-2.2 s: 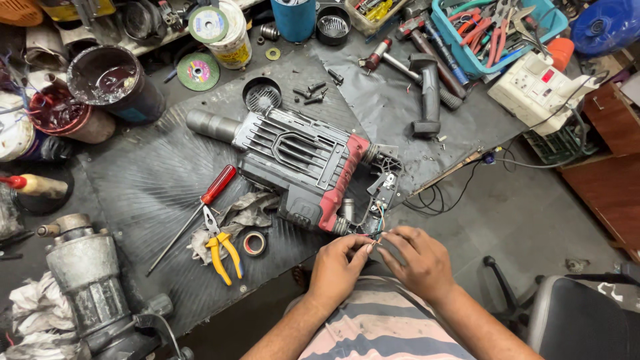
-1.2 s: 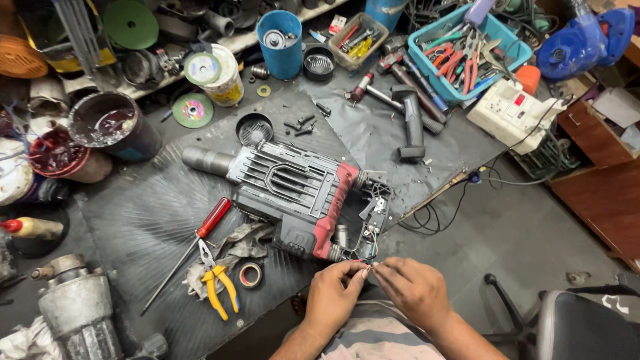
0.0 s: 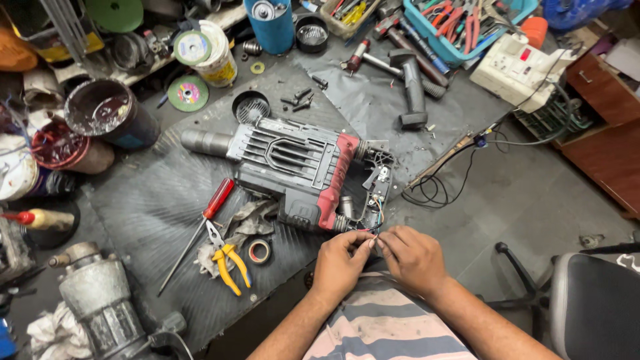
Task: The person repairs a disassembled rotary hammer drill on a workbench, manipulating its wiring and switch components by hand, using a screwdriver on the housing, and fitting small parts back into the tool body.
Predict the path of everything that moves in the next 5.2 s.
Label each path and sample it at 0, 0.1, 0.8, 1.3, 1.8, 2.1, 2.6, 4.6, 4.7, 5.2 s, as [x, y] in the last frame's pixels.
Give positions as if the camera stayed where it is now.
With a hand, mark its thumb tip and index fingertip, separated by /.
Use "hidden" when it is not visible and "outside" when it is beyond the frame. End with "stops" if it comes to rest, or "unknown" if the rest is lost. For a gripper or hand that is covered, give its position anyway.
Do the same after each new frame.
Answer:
teal-handled cutting pliers: [432, 5] [432, 5] [432, 5] [432, 5] [432, 5] [432, 5] [432, 5] hidden [537, 127] [506, 243]
left hand: [371, 242]/[371, 237] [372, 240]/[372, 235] [367, 241]/[364, 235] [362, 240]/[356, 237] [356, 245]/[349, 242] [354, 244]/[347, 241] [350, 245]/[344, 237] [342, 278]/[341, 266] [338, 273]/[337, 260] [371, 243]/[366, 233]
right hand: [379, 244]/[381, 238] [379, 244]/[379, 238] [373, 237]/[374, 229] [366, 227]/[367, 232] [371, 236]/[355, 227] [357, 232]/[356, 228] [393, 107]/[406, 110] [497, 81]/[503, 85] [503, 128]/[511, 132] [480, 255]/[488, 238]

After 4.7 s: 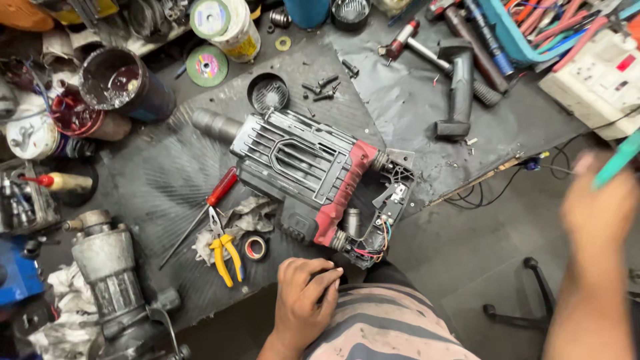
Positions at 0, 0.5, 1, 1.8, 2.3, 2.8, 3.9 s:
teal-handled cutting pliers: [620, 158] [537, 286] [449, 276] [414, 271] [410, 251] [407, 250] [396, 259]
left hand: [336, 284]/[337, 272] [379, 259]/[374, 247] [378, 261]/[372, 253] stops
right hand: [573, 151]/[582, 157] [502, 292]/[516, 277] [420, 296]/[458, 249] [425, 280]/[418, 267] [424, 268]/[422, 231] [422, 266]/[417, 233] [383, 256]/[404, 245]

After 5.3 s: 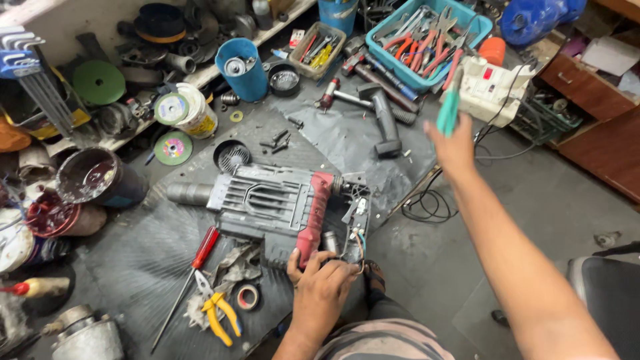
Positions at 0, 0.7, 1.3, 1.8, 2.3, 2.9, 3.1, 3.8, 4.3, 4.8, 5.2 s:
black electrical tape roll with red core: [247, 296] [247, 296] [247, 296] [247, 296] [247, 296] [350, 308] [360, 306] [354, 308] [350, 298] [350, 296] [353, 292]
teal-handled cutting pliers: [450, 103] [393, 36] stops
left hand: [353, 276]/[355, 268] [345, 280]/[340, 264] [350, 280]/[354, 275] [330, 294]/[335, 272] [267, 315]/[251, 304] [356, 335]/[349, 317] [368, 333]/[358, 316] [360, 328]/[351, 322] [355, 315]/[350, 311] [352, 310]/[349, 308] [353, 306]/[348, 299]
right hand: [418, 110]/[451, 88] [355, 284]/[351, 264] [371, 286]/[367, 277] [371, 283]/[371, 278] [367, 280]/[366, 274] [377, 300]/[367, 283] [382, 304]/[375, 295] [363, 280]/[359, 272] stops

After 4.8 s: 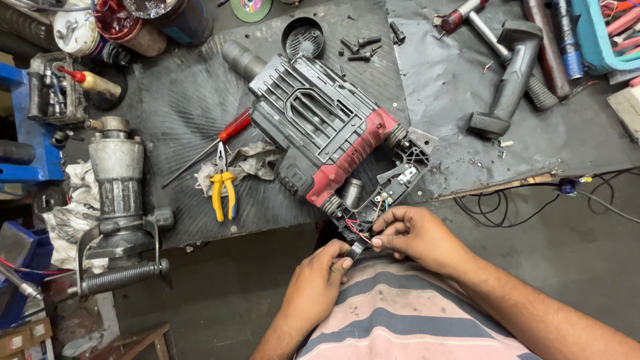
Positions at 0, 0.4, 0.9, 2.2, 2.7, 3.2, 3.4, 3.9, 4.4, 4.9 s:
black electrical tape roll with red core: [354, 252] [360, 250] [358, 254] [352, 243] [352, 255] [355, 231] [352, 230] [350, 219] [356, 240] [353, 249]
left hand: [349, 261]/[348, 257] [353, 258]/[352, 249] [355, 270]/[349, 255] [364, 244]/[347, 226] [362, 250]/[351, 231] [362, 228]/[357, 204] [371, 245]/[355, 204] [371, 241]/[348, 197] [362, 260]/[360, 215] [361, 251]/[351, 229]
right hand: [378, 240]/[377, 234] [378, 241]/[373, 230] [377, 251]/[377, 242] [367, 225]/[369, 218] [370, 230]/[374, 224] [369, 232]/[370, 223] [369, 228]/[370, 220] [368, 230]/[364, 217] [366, 229]/[365, 219] [370, 237]/[365, 226]

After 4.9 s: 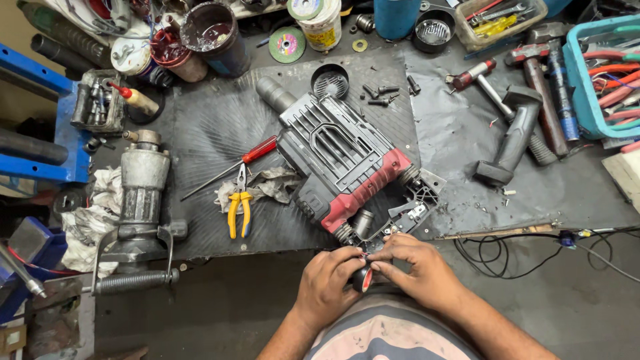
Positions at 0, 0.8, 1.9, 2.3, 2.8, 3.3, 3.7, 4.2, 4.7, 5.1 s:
black electrical tape roll with red core: [363, 279] [363, 262] [379, 278] [360, 276] [381, 268] [379, 266] [363, 272] [345, 266] [377, 245] [364, 266]
left hand: [367, 284]/[360, 259] [369, 264]/[369, 235] [381, 275]/[369, 262] [374, 278]/[366, 255] [373, 272]/[391, 245] [375, 292]/[388, 233] [372, 274]/[369, 253] [352, 274]/[352, 244] [366, 269]/[369, 230] [372, 277]/[368, 243]
right hand: [377, 270]/[373, 259] [371, 270]/[373, 260] [381, 269]/[382, 263] [383, 266]/[383, 261] [391, 269]/[395, 264] [386, 259]/[388, 253] [374, 264]/[375, 254] [375, 265]/[376, 261] [372, 258]/[375, 253] [372, 253]/[372, 246]

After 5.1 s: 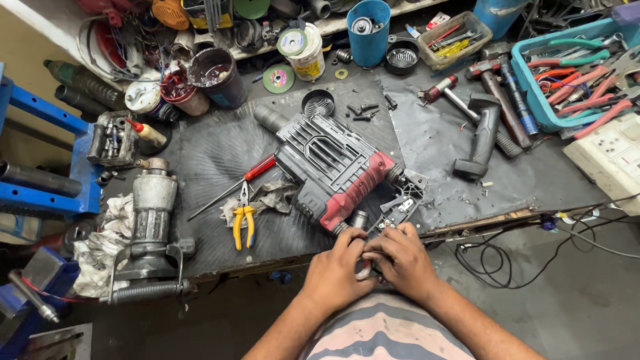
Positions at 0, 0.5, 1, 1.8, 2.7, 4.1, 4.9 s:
black electrical tape roll with red core: [363, 267] [369, 237] [363, 253] [372, 242] [371, 247] hidden hidden
left hand: [372, 278]/[365, 245] [355, 250]/[353, 234] [375, 268]/[368, 233] [360, 253]/[360, 227] [370, 268]/[366, 251] [350, 284]/[354, 285] [298, 224]/[292, 203]
right hand: [369, 255]/[368, 248] [376, 259]/[374, 250] [369, 254]/[367, 243] [374, 257]/[373, 248] [373, 242]/[374, 234] [360, 282]/[363, 280] [369, 276]/[370, 266]

